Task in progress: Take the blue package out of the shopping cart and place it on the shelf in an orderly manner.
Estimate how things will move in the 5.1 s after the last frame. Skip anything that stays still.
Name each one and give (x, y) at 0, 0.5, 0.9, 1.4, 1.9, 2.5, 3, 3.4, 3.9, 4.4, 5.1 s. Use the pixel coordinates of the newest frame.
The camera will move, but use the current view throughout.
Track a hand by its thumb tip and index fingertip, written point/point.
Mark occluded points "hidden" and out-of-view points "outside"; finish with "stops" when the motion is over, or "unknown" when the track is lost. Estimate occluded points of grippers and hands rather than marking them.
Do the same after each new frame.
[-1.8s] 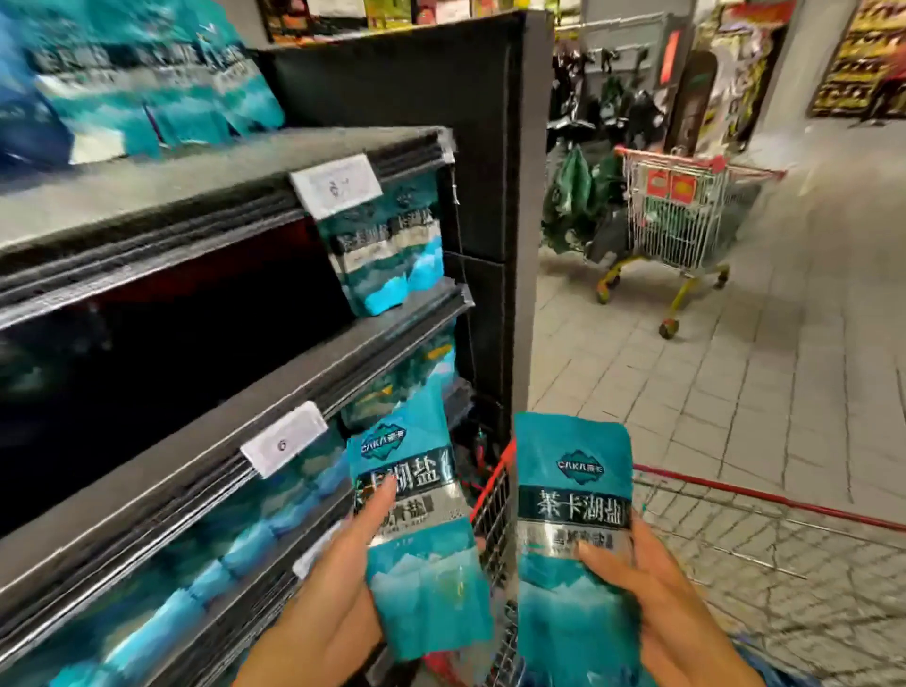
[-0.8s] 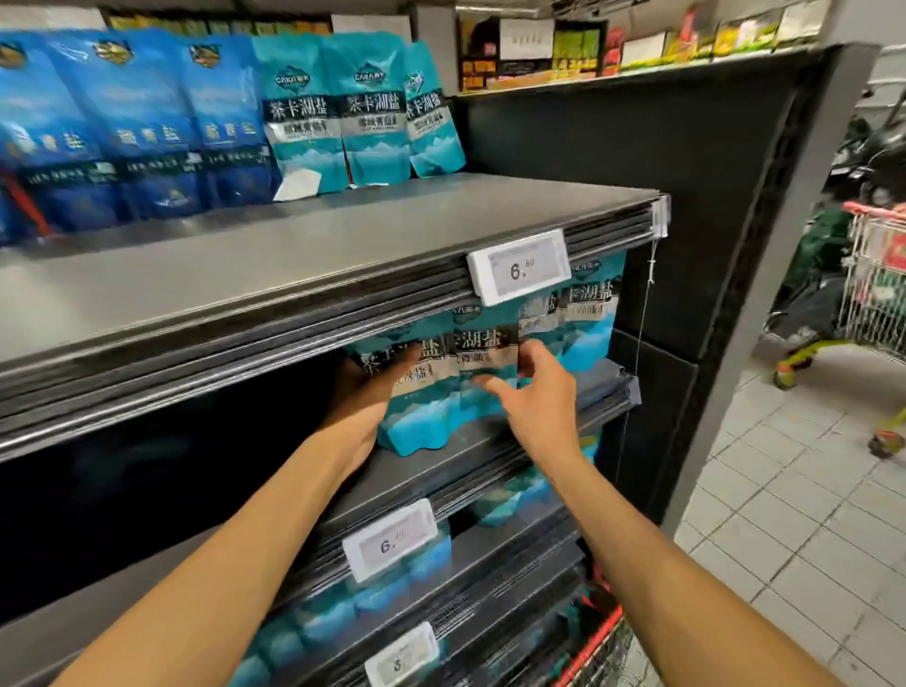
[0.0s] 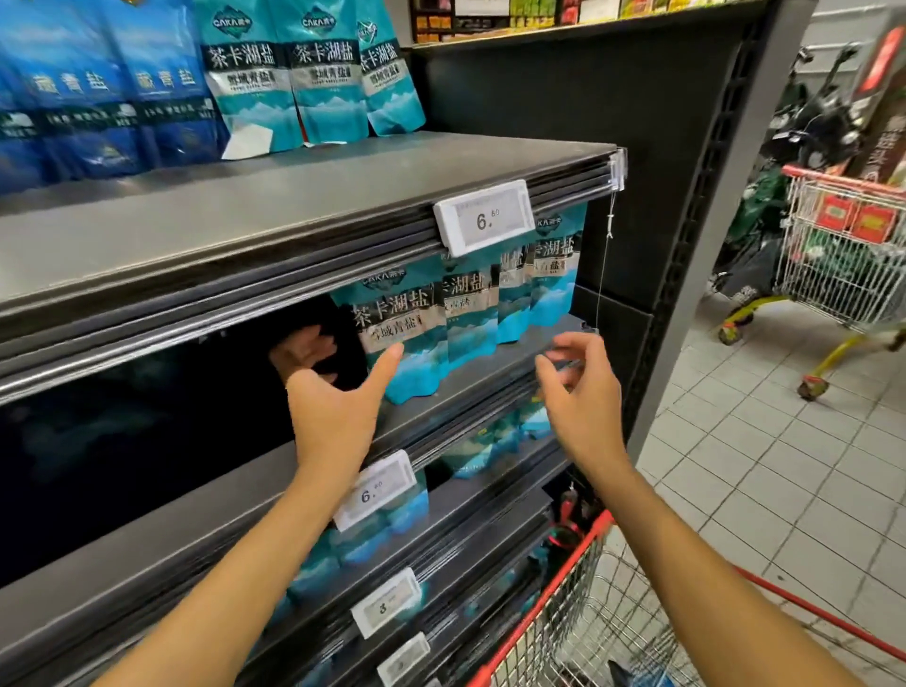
teal CAKA salt pouch: hidden hidden outside outside outside outside outside (189, 557) (215, 426) (270, 398) (247, 402)
teal CAKA salt pouch: hidden hidden hidden outside outside outside outside (411, 529) (333, 377) (356, 356) (356, 356)
left hand: (394, 346)/(350, 374) outside unknown
right hand: (539, 359)/(552, 345) outside outside outside outside outside outside (374, 563)/(402, 483) (305, 397)/(336, 361) (360, 408)/(398, 380) (443, 463)/(443, 463)

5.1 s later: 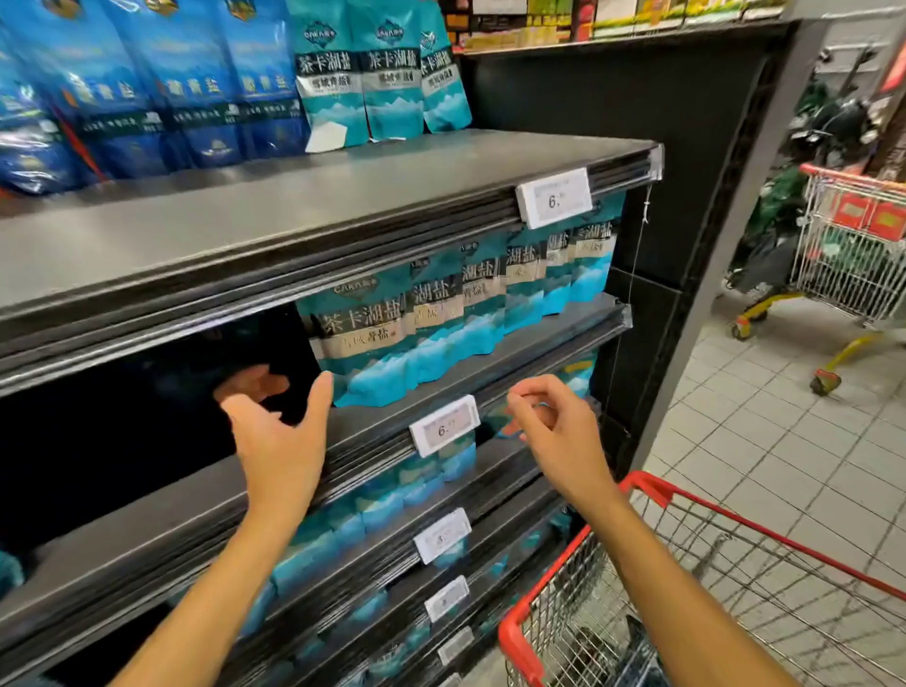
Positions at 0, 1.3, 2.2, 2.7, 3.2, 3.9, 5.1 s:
light teal salt pouch with gold logo: hidden outside outside (494, 603) (119, 548) (155, 440) (51, 476)
light teal salt pouch with gold logo: hidden outside outside (674, 657) (292, 479) (235, 402) (152, 430)
left hand: (330, 371)/(291, 390) outside outside/(705, 685) (490, 639)/(466, 579) (107, 566)/(80, 540) (134, 439)/(104, 427) (3, 637)/outside
right hand: (512, 400)/(512, 400) outside outside outside/(662, 624) (268, 512)/(264, 470) (168, 438)/(198, 414) (120, 471)/(136, 427)

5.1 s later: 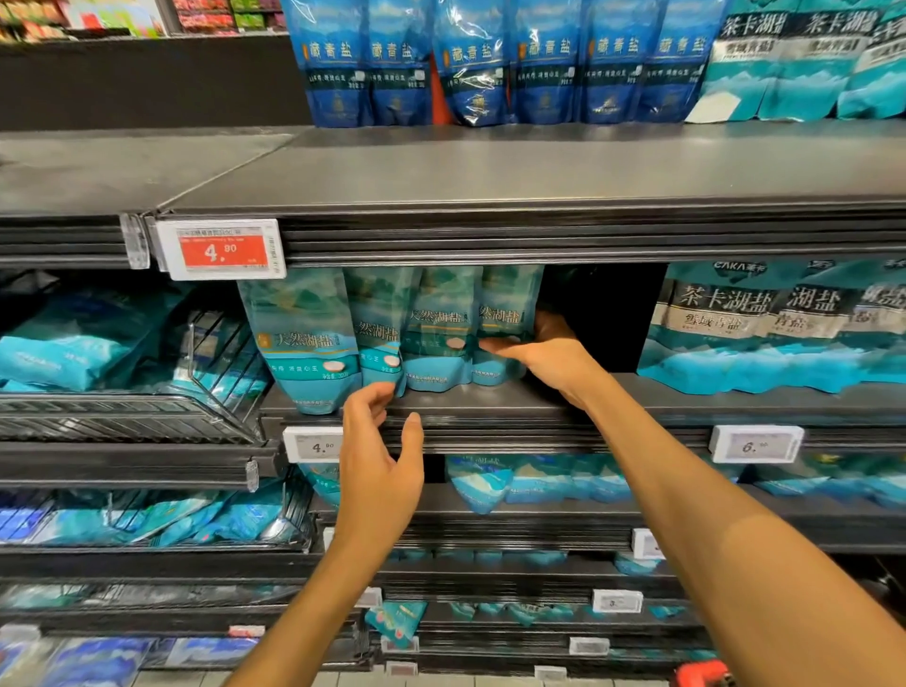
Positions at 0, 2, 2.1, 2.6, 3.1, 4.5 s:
teal CAKA salt pouch: hidden outside outside outside (780, 658) (446, 439)
light teal salt pouch with gold logo: hidden outside outside outside outside (573, 324)
left hand: (416, 418)/(398, 388) outside outside outside (799, 665)/(790, 647) (472, 434)/(457, 417)
right hand: (478, 346)/(491, 319) outside outside outside outside (552, 336)/(562, 325)

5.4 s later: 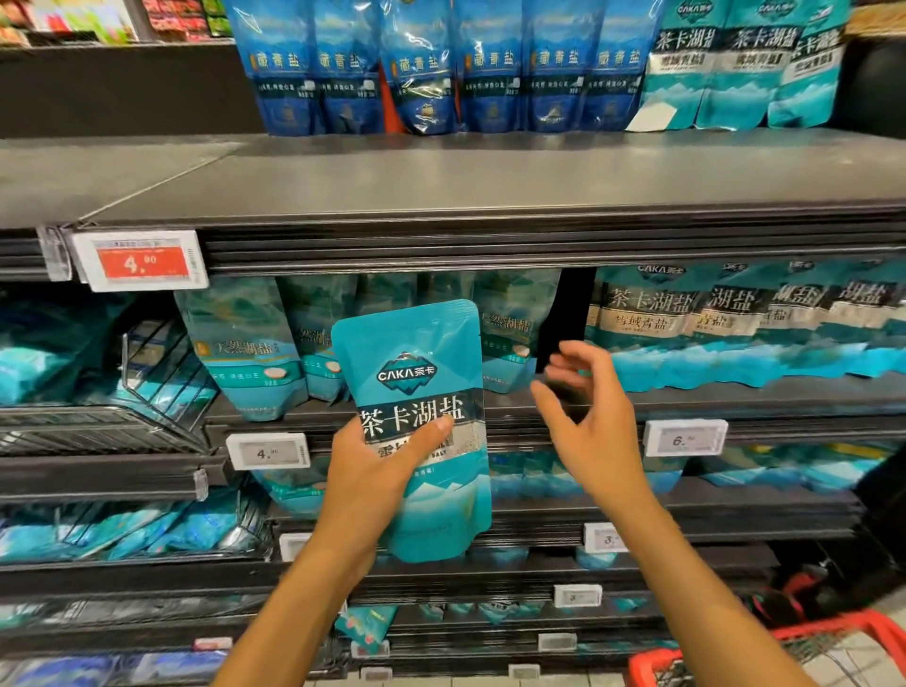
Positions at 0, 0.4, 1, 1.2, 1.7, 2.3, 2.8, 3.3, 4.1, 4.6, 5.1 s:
teal CAKA salt pouch: (420, 429) (495, 393) outside outside (879, 27) (841, 51) (845, 50) outside stops
left hand: (447, 425)/(432, 400) (533, 402)/(508, 369) (587, 75)/(597, 85) (641, 55)/(649, 59) outside (754, 28)/(759, 30) (734, 38)/(738, 41) (863, 2)/(870, 6) outside outside outside
right hand: (531, 385)/(553, 353) (472, 496)/(497, 431) (778, 85)/(772, 44) (834, 60)/(846, 13) (834, 92)/(839, 80) (813, 114)/(827, 82) (826, 117)/(865, 100) outside outside outside outside

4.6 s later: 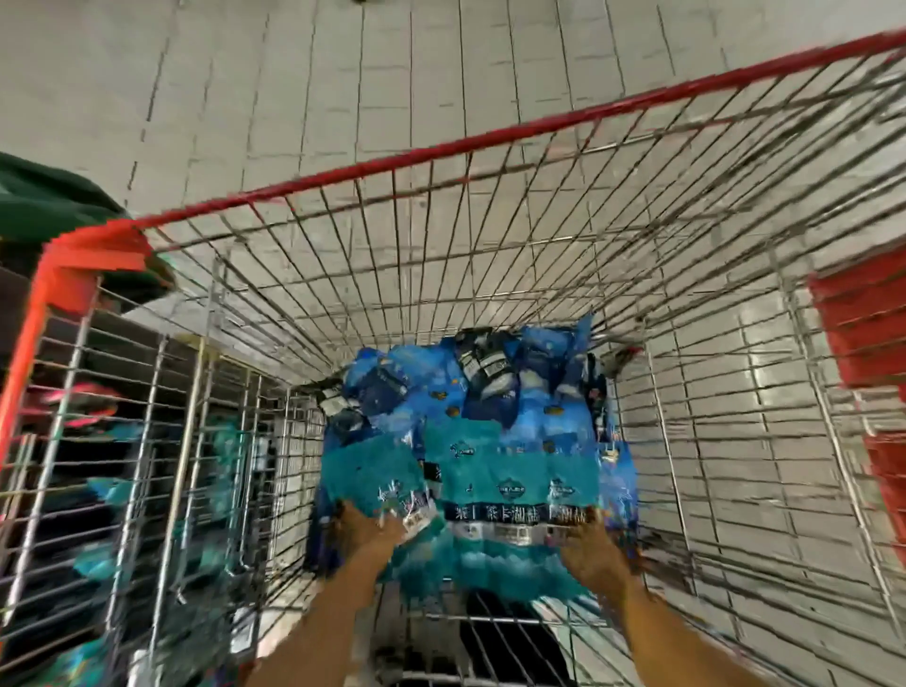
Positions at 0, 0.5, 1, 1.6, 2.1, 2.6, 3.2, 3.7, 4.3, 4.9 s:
teal CAKA salt pouch: (510, 521) (494, 520) (518, 505) hidden hidden hidden hidden hidden hidden hidden
left hand: (399, 518)/(365, 515) (430, 529)/(405, 551) (404, 520)/(372, 515) unknown
right hand: (549, 539)/(556, 541) (491, 541)/(526, 529) (500, 520)/(513, 498) unknown

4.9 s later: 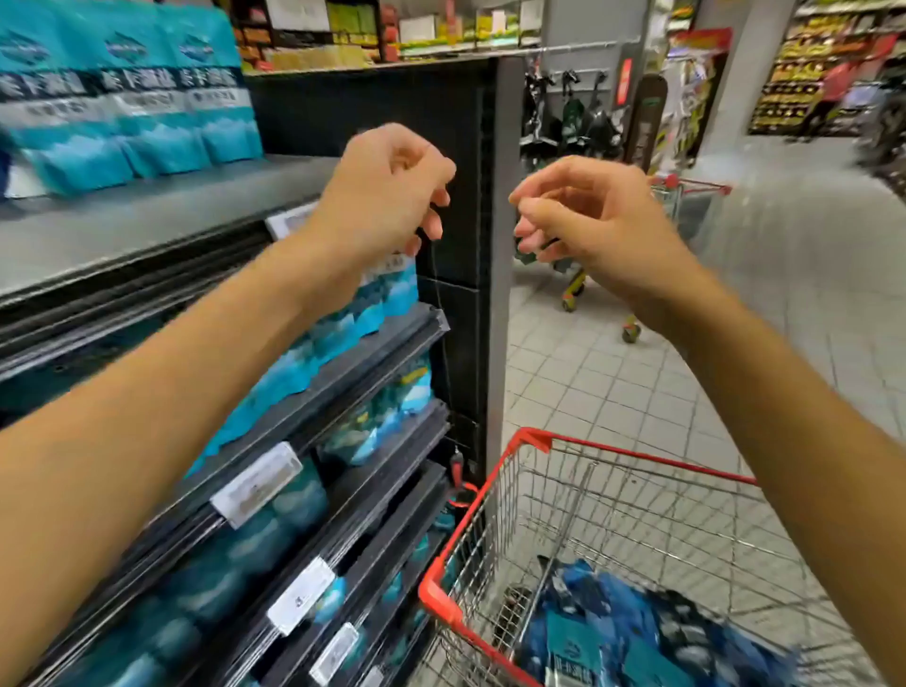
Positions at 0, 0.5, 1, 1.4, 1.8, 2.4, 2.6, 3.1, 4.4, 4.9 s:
teal CAKA salt pouch: (602, 650) (602, 650) outside outside (570, 686) (511, 489) (424, 407) outside (122, 119) (153, 113)
teal CAKA salt pouch: outside outside outside outside outside (662, 533) (585, 445) (306, 67) (222, 94) (228, 96)
left hand: (445, 167)/(444, 181) (651, 592)/(644, 606) outside/(549, 675) outside (610, 670)/(581, 653) (542, 490)/(530, 477) (455, 416)/(440, 397) (28, 65)/outside (146, 154)/(102, 133) (168, 156)/(142, 143)
right hand: (528, 211)/(516, 210) (781, 659)/(786, 677) outside outside outside (651, 554)/(658, 536) (571, 477)/(573, 457) (275, 123)/(284, 103) (245, 140)/(239, 124) (254, 139)/(256, 122)

